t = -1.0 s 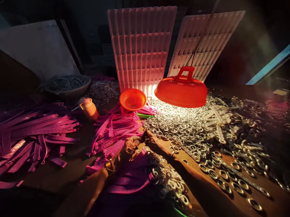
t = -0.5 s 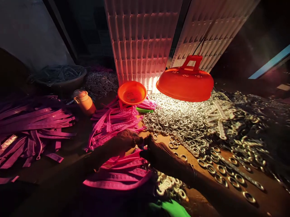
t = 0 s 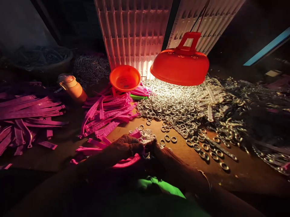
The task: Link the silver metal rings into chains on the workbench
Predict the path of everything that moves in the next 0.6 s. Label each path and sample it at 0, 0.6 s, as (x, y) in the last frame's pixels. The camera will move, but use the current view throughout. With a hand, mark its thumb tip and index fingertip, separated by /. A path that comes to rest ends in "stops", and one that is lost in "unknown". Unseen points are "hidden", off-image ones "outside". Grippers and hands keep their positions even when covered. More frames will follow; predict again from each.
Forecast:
left hand: (147, 146)/(140, 155) (148, 163)/(147, 175)
right hand: (147, 165)/(143, 153) (146, 177)/(140, 159)

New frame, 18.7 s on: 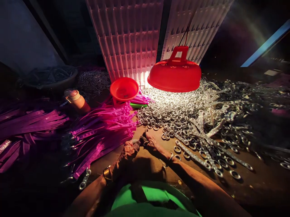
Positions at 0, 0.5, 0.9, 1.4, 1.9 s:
silver metal ring: (145, 142) (146, 162) (147, 172) (151, 176) (148, 174)
pink plastic strap: hidden (140, 162) (143, 169) (148, 178) hidden
right hand: (143, 141)/(145, 141) (144, 168)/(142, 159) (151, 175)/(146, 177) (152, 181)/(151, 182) (150, 179)/(153, 182)

